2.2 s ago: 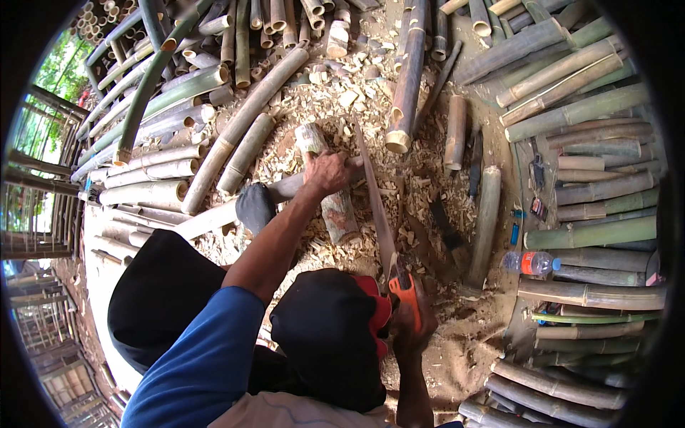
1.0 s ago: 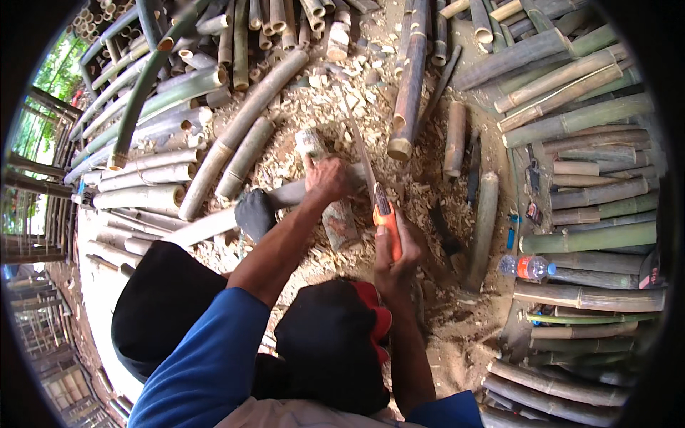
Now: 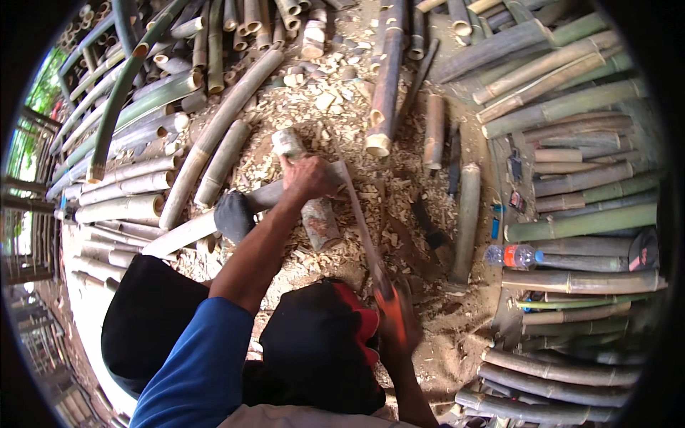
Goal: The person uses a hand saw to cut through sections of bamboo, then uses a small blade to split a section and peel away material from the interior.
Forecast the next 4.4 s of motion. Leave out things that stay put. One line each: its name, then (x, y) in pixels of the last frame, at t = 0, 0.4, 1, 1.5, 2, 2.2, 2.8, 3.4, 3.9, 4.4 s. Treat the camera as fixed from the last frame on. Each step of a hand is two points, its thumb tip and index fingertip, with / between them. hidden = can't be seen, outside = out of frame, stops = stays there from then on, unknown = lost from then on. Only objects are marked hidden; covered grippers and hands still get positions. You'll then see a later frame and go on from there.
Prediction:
hand saw with orange handle: (371, 255) (369, 240) (368, 245) (447, 261) (478, 377) (466, 361) (467, 338) (465, 293) stops
long pale grey bamboo pole: (250, 202) (255, 200) (251, 200) (260, 196) (269, 195) (269, 195) (227, 209) (239, 210) (283, 174) (316, 190)
left hand: (337, 194)/(325, 180) (333, 188)/(320, 168) (328, 185)/(316, 165) (328, 181)/(322, 170) (262, 133)/(256, 116) (196, 106)/(193, 107) (230, 223)/(245, 213) (247, 207)/(258, 203) (298, 214)/(296, 203) (325, 221)/(323, 210)
right hand: (383, 298)/(389, 275) (391, 297)/(397, 274) (396, 311)/(401, 286) (425, 288)/(427, 259) (465, 398)/(464, 392) (461, 392)/(465, 389) (446, 298)/(459, 281) (315, 243)/(343, 214) (364, 209)/(362, 170) (364, 200)/(358, 160)

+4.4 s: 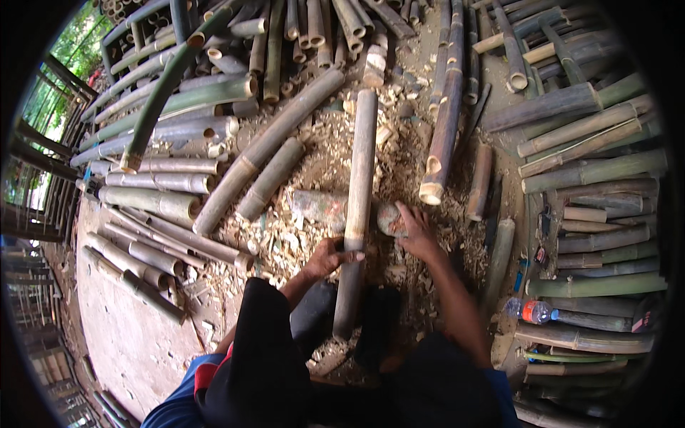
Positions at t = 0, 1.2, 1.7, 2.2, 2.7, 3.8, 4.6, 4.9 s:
chisel with round handle: hidden hidden hidden hidden hidden (352, 219) (339, 156) (378, 179)
thick green bamboo mallet: (499, 267) (499, 267) (499, 267) (499, 267) (499, 267) (499, 267) (509, 259) (509, 235)
left hand: (363, 258)/(360, 245) (356, 253)/(357, 233) (355, 244)/(357, 231) (355, 243)/(356, 230) (333, 271)/(330, 270) (356, 187)/(360, 191) (367, 138)/(360, 140) (409, 180)/(410, 182)
right hand: (398, 239)/(399, 200) (395, 239)/(397, 202) (398, 228)/(396, 195) (396, 228)/(395, 194) (452, 241)/(454, 241) (378, 288)/(382, 278) (504, 263)/(508, 256) (510, 255)/(498, 229)

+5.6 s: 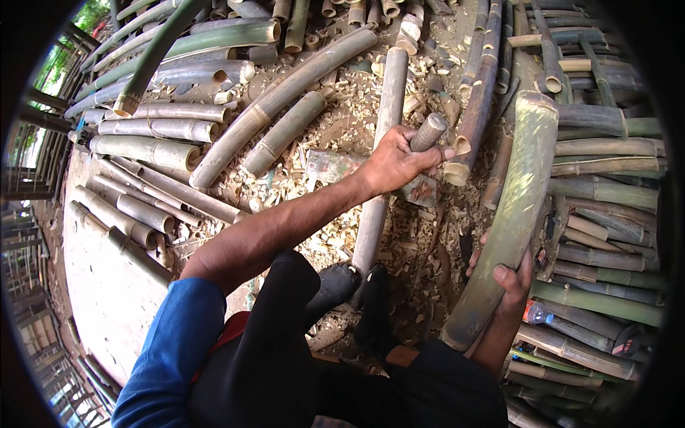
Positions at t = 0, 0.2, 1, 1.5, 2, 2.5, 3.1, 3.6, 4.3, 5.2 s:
chisel with round handle: (410, 153) (412, 172) (400, 148) (405, 144) (402, 146) (392, 150) (390, 149) (376, 152) (449, 170) (442, 173)
thick green bamboo mallet: (514, 223) (561, 208) (524, 155) (508, 156) (551, 128) (509, 156) (503, 164) (501, 236) (502, 248) (501, 243)
left hand: (451, 158)/(438, 169) (450, 178)/(440, 179) (440, 142)/(424, 151) (436, 145)/(422, 158) (439, 137)/(421, 156) (428, 143)/(415, 155) (417, 141)/(404, 155) (406, 152)/(404, 159) (489, 183)/(464, 187) (482, 189)/(460, 192)
right hand: (502, 268)/(503, 222) (534, 266)/(559, 201) (498, 192)/(498, 100) (511, 166)/(527, 86) (523, 154)/(546, 97) (504, 188)/(510, 112) (498, 216)/(516, 152) (473, 257)/(496, 237) (473, 270)/(492, 247) (475, 271)/(494, 244)

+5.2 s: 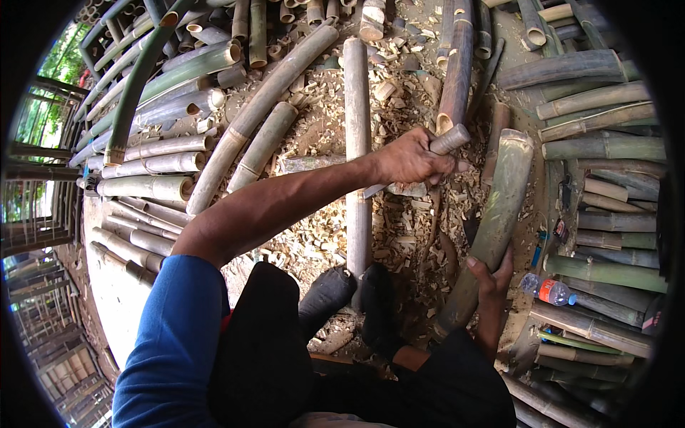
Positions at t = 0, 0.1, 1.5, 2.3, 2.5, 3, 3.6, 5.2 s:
chisel with round handle: (417, 160) (419, 161) (391, 149) (420, 215) (408, 233) (396, 204) (393, 212) (396, 236)
thick green bamboo mallet: (492, 230) (493, 231) (500, 132) (571, 222) (551, 215) (529, 209) (540, 201) (528, 203)
left hand: (464, 171)/(443, 178) (467, 170)/(445, 176) (424, 148)/(415, 162) (447, 228)/(443, 215) (426, 256)/(428, 242) (432, 205)/(420, 216) (428, 218)/(410, 229) (428, 244)/(407, 258)
right hand: (475, 261)/(497, 227) (475, 261)/(497, 228) (505, 188)/(525, 101) (560, 236)/(569, 192) (531, 243)/(547, 195) (506, 244)/(533, 191) (523, 240)/(554, 184) (497, 258)/(543, 198)

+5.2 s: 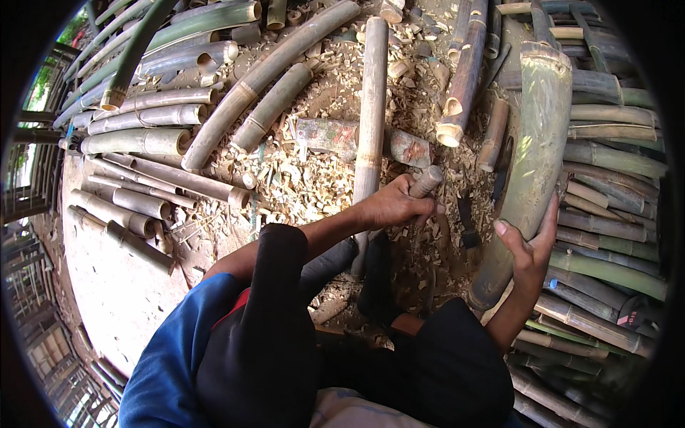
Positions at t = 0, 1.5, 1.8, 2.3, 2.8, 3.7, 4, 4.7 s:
chisel with round handle: (407, 200) (409, 224) (352, 143) (383, 173) (381, 172) (378, 179) (374, 174) (370, 179)
thick green bamboo mallet: (532, 180) (544, 184) (527, 189) (509, 184) (521, 175) (546, 156) (445, 145) (517, 114)
left hand: (436, 211)/(416, 222) (434, 248)/(431, 241) (385, 128)/(384, 137) (424, 172)/(422, 165) (422, 167)/(417, 170) (416, 170)/(406, 180) (409, 167)/(404, 174) (400, 168)/(395, 179)
right hand: (506, 223)/(543, 179) (519, 242)/(553, 192) (506, 232)/(537, 185) (488, 231)/(518, 181) unknown

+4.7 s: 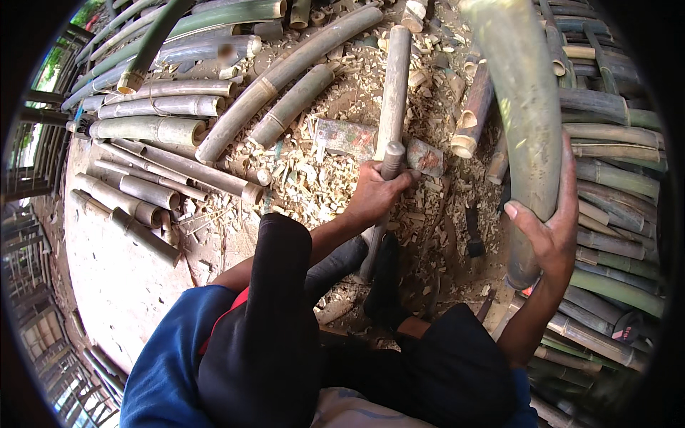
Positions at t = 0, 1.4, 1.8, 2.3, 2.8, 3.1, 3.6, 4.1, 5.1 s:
long pale grey bamboo pole: (386, 155) (386, 155) (386, 155) (386, 155) (386, 155) (386, 155) (381, 154) (448, 67) (371, 187)
chisel with round handle: (386, 184) (338, 194) (359, 198) (379, 205) (339, 192) (340, 167) (362, 168) (419, 61) (353, 169)
thick green bamboo mallet: (532, 134) (501, 186) (515, 171) (515, 132) (510, 169) (476, 213) (422, 242) stops
left hand: (416, 176)/(410, 186) (344, 165)/(348, 184) (385, 179)/(377, 198) (410, 194)/(403, 203) (344, 164)/(340, 178) (362, 146)/(357, 165) (390, 174)/(359, 164) (437, 86)/(425, 67) (363, 180)/(388, 178)
right hand: (515, 210)/(552, 129) (491, 243)/(526, 179) (503, 239)/(542, 168) (505, 211)/(541, 129) (502, 241)/(536, 169) (461, 254)/(498, 218) (404, 265)/(433, 252) (401, 258)/(427, 249) (403, 259)/(432, 246)

